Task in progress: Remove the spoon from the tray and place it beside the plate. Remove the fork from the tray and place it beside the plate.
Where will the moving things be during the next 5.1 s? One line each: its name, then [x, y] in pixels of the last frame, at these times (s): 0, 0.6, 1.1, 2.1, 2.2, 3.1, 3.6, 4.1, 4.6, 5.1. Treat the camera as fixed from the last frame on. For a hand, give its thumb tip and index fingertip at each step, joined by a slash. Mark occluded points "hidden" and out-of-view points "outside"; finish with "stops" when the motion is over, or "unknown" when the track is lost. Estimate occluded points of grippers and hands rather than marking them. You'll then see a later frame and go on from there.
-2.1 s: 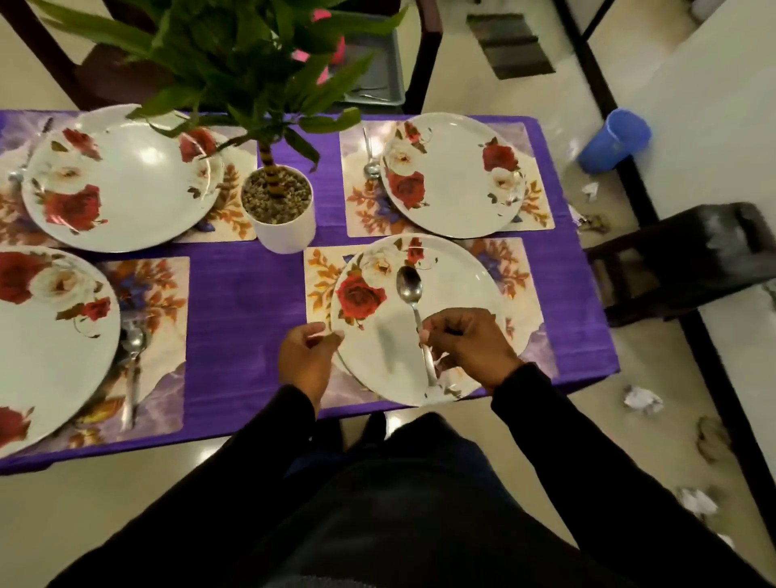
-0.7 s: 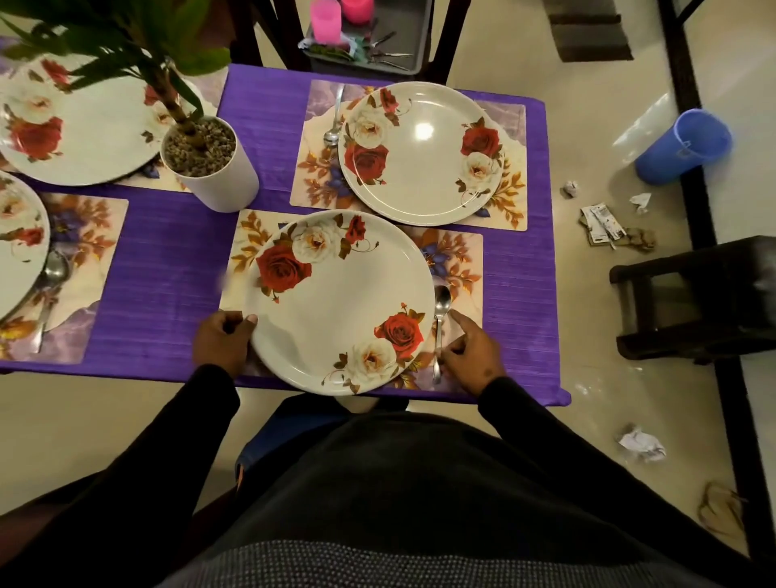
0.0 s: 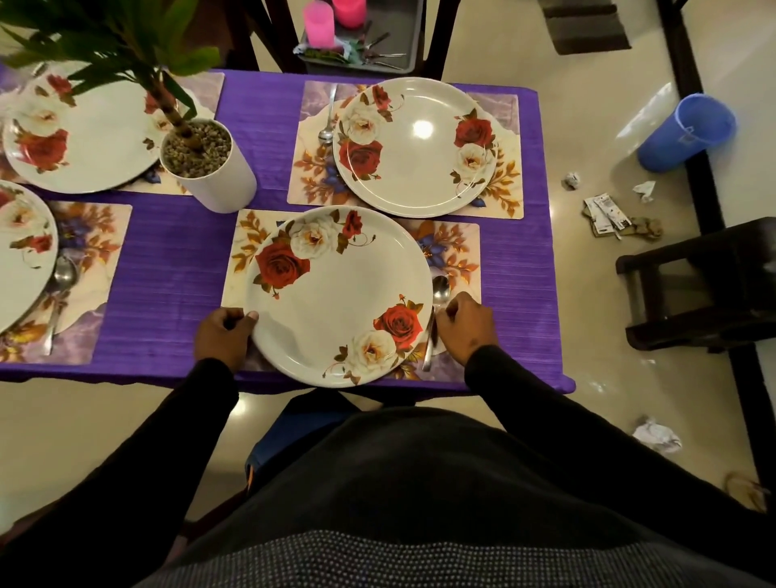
left hand: [253, 312]/[246, 313] [253, 312]/[244, 314] [252, 312]/[245, 313] [253, 311]/[243, 311] [244, 306]/[236, 309] [594, 271]/[591, 280] [744, 243]/[736, 248] [742, 149]/[739, 157] outside outside
right hand: [440, 307]/[448, 309] [443, 316]/[444, 320] [441, 319]/[445, 322] [442, 315]/[447, 315] [449, 313]/[454, 314] [659, 295]/[646, 300] outside outside outside outside

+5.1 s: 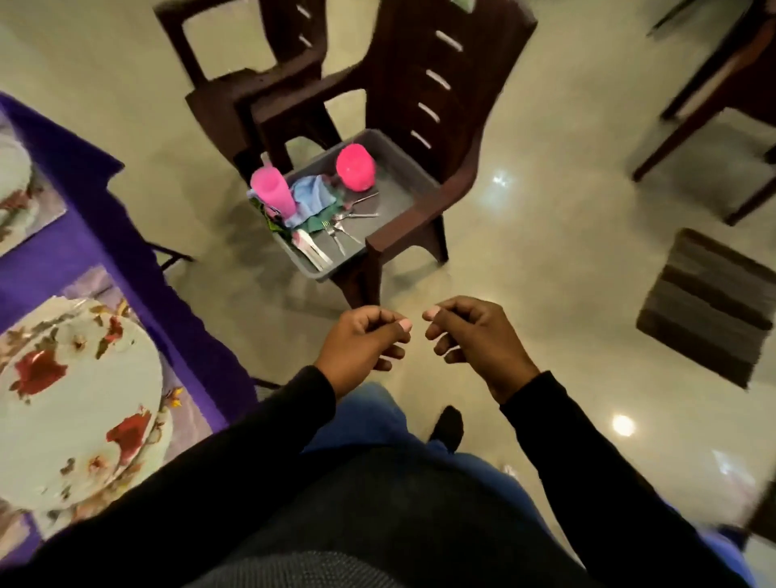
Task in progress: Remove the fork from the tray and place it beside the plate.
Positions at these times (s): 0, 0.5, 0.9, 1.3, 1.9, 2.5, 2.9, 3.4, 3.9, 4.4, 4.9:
steel fork: [358, 216] [358, 216] [358, 216] [358, 216] [346, 221] [336, 192] [260, 173] [171, 317] [82, 444] [77, 484] [106, 497]
steel fork: [361, 199] [361, 199] [361, 199] [361, 199] [355, 218] [350, 200] [297, 175] [214, 295] [100, 386] [10, 417] [23, 464]
steel fork: [335, 238] [335, 238] [335, 238] [335, 238] [334, 235] [332, 214] [265, 196] [167, 351] [82, 487] [79, 522] [100, 536]
steel fork: [348, 233] [348, 233] [348, 233] [348, 233] [338, 229] [333, 208] [262, 182] [158, 339] [64, 479] [66, 516] [88, 531]
left hand: [405, 323]/[407, 327] [348, 210]/[358, 213] [331, 194]/[330, 190] [338, 220]/[330, 226] [341, 233]/[335, 242] [333, 209]/[342, 209] [270, 174]/[276, 178] [168, 315]/[185, 317] [67, 456]/[79, 450] [63, 504]/[69, 487] [89, 518]/[107, 505]
right hand: [433, 310]/[427, 321] [357, 206]/[353, 209] [344, 184]/[343, 184] [349, 216]/[346, 196] [361, 221]/[362, 220] [346, 202]/[351, 200] [280, 180]/[288, 177] [196, 311]/[204, 312] [86, 407]/[92, 416] [32, 428]/[55, 409] [56, 463]/[63, 440]

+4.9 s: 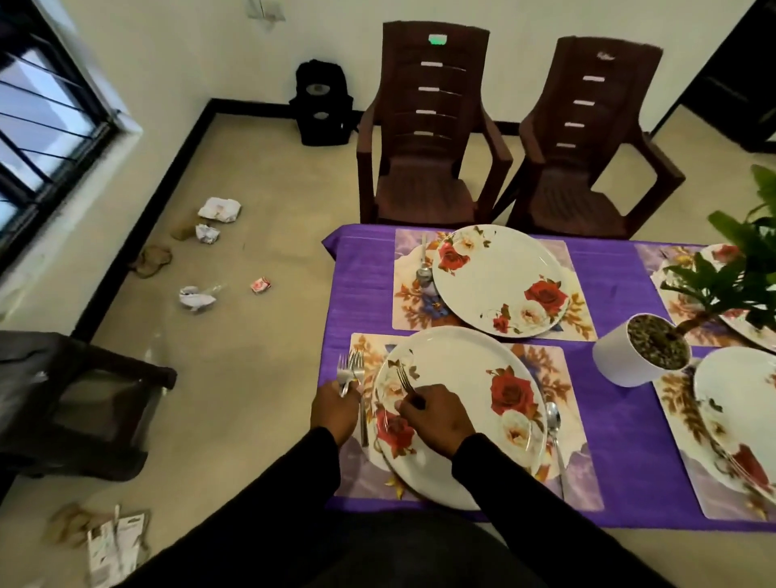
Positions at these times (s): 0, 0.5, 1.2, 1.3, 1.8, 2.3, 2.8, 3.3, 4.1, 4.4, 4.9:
steel fork: [361, 400] [363, 409] [359, 421] stops
steel fork: [411, 390] [386, 431] [375, 433] [375, 435] [380, 445] stops
steel fork: [342, 381] [355, 389] [352, 402] [352, 402] [352, 407] stops
steel fork: [347, 382] [355, 388] [351, 402] [350, 403] [349, 409] stops
left hand: [356, 385]/[359, 394] [356, 392]/[356, 400] [360, 415]/[344, 409] [360, 415]/[345, 408] [354, 423]/[348, 426] stops
right hand: [399, 402]/[409, 421] [380, 446]/[384, 448] [371, 439]/[376, 435] [372, 441]/[376, 437] [382, 458]/[381, 444] [380, 460]/[381, 448] [376, 458]/[378, 441] [376, 458]/[382, 451] [376, 457]/[381, 444] stops

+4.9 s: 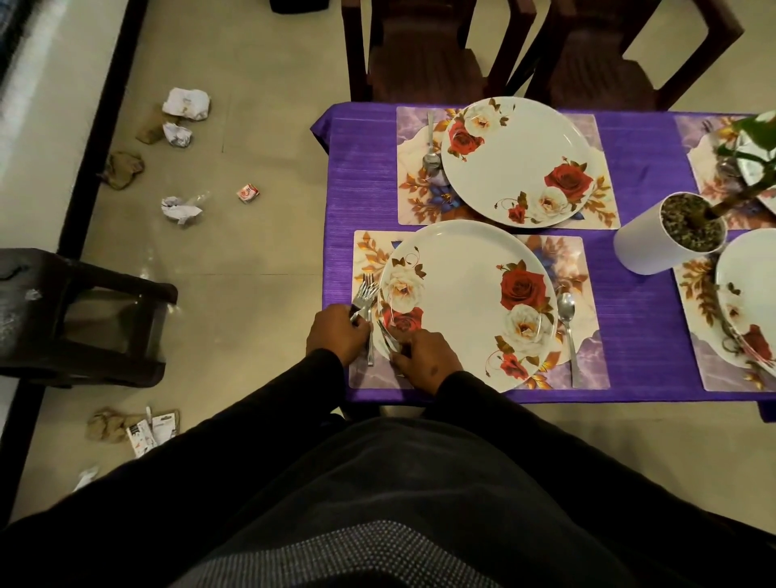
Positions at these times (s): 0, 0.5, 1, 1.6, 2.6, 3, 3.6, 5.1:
steel spoon: [569, 331] [569, 331] [569, 331] [569, 331] [569, 331] [569, 331] [569, 331] [557, 320]
steel fork: [395, 341] [394, 342] [394, 343] [397, 336] [404, 335] [415, 317] [587, 307] [569, 280]
steel fork: [356, 308] [357, 308] [356, 309] [356, 309] [357, 307] [339, 301] [516, 308] [542, 307]
steel fork: [360, 309] [360, 309] [360, 310] [360, 310] [361, 308] [344, 302] [521, 310] [546, 308]
left hand: [363, 318]/[358, 322] [362, 319]/[358, 325] [362, 318]/[359, 325] [367, 320]/[360, 326] [373, 317]/[359, 323] [363, 308]/[354, 319] [537, 323]/[525, 332] [572, 317]/[548, 326]
right hand: [390, 350]/[390, 335] [390, 349]/[387, 328] [390, 351]/[388, 336] [387, 347]/[392, 336] [391, 339]/[396, 335] [404, 324]/[406, 318] [569, 316]/[569, 317] [560, 290]/[563, 292]

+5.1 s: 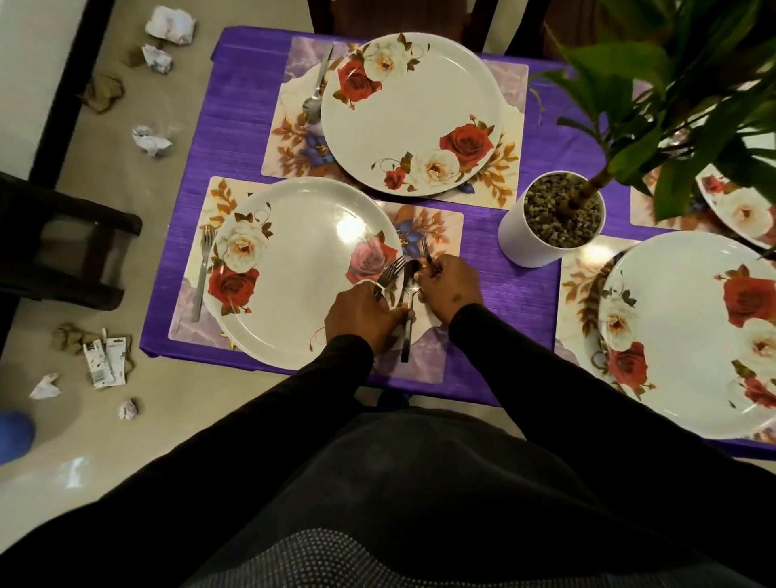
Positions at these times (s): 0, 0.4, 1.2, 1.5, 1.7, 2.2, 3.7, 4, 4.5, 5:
steel fork: [430, 261] [432, 260] [463, 301] [497, 339] [544, 358] [577, 328] [568, 329] [568, 331] [578, 331] [578, 331]
steel fork: [381, 286] [381, 285] [369, 295] [442, 332] [496, 356] [543, 335] [559, 306] [557, 306] [594, 319] [588, 318]
steel fork: [386, 287] [386, 286] [373, 297] [447, 334] [501, 359] [548, 337] [563, 308] [560, 308] [599, 321] [591, 320]
white plate with rose pattern: [701, 333] [701, 333] [701, 333] [701, 333] [701, 333] [701, 333] [701, 333] [701, 333] [701, 333] [681, 330]
left hand: [412, 302]/[384, 307] [413, 300]/[383, 309] [392, 301]/[382, 325] [465, 337]/[456, 358] [516, 372]/[506, 391] [561, 352]/[550, 361] [579, 321]/[571, 327] [582, 321]/[567, 327] [621, 335]/[605, 343] [608, 338]/[593, 341]
right hand: [418, 270]/[423, 273] [420, 269]/[425, 273] [452, 303]/[458, 324] [505, 346]/[493, 359] [546, 369]/[544, 356] [602, 325]/[591, 331] [568, 378]/[571, 335] [566, 379]/[572, 337] [653, 371]/[669, 336] [634, 381]/[631, 343]

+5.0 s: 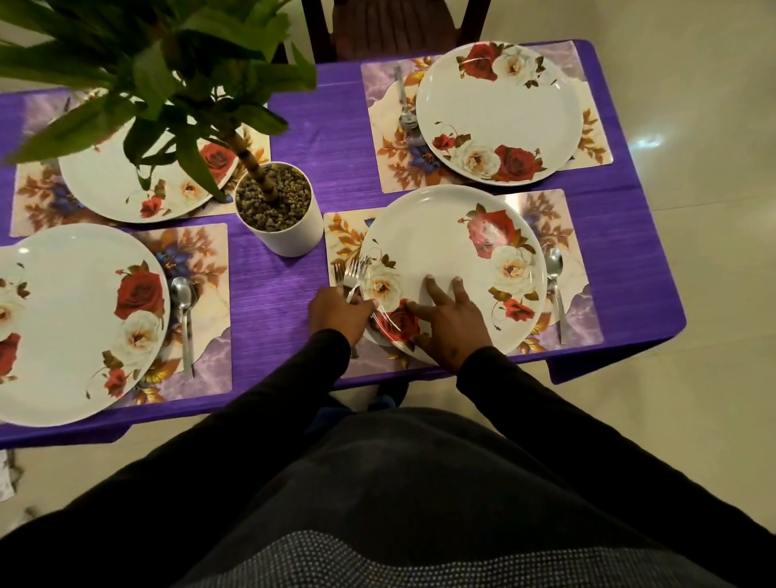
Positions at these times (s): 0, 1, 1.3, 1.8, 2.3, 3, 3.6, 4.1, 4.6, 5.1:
steel fork: [350, 287] [499, 285] [506, 292] [518, 300] [521, 300] [512, 296] [572, 253] [733, 188] outside outside
steel fork: [354, 289] [503, 287] [510, 294] [521, 301] [525, 301] [516, 298] [588, 256] [747, 177] outside outside
left hand: [374, 300]/[363, 307] [520, 298]/[507, 306] [535, 297]/[511, 297] [559, 306]/[512, 297] [552, 305]/[510, 295] [536, 294]/[512, 295] [587, 252]/[596, 251] [738, 175]/[752, 176] outside outside
right hand: [408, 333]/[404, 299] [566, 286]/[574, 291] [569, 282]/[576, 295] [560, 282]/[566, 293] [562, 261]/[557, 260] [566, 244]/[580, 228] [592, 285]/[593, 286] [757, 192]/[741, 207] outside outside

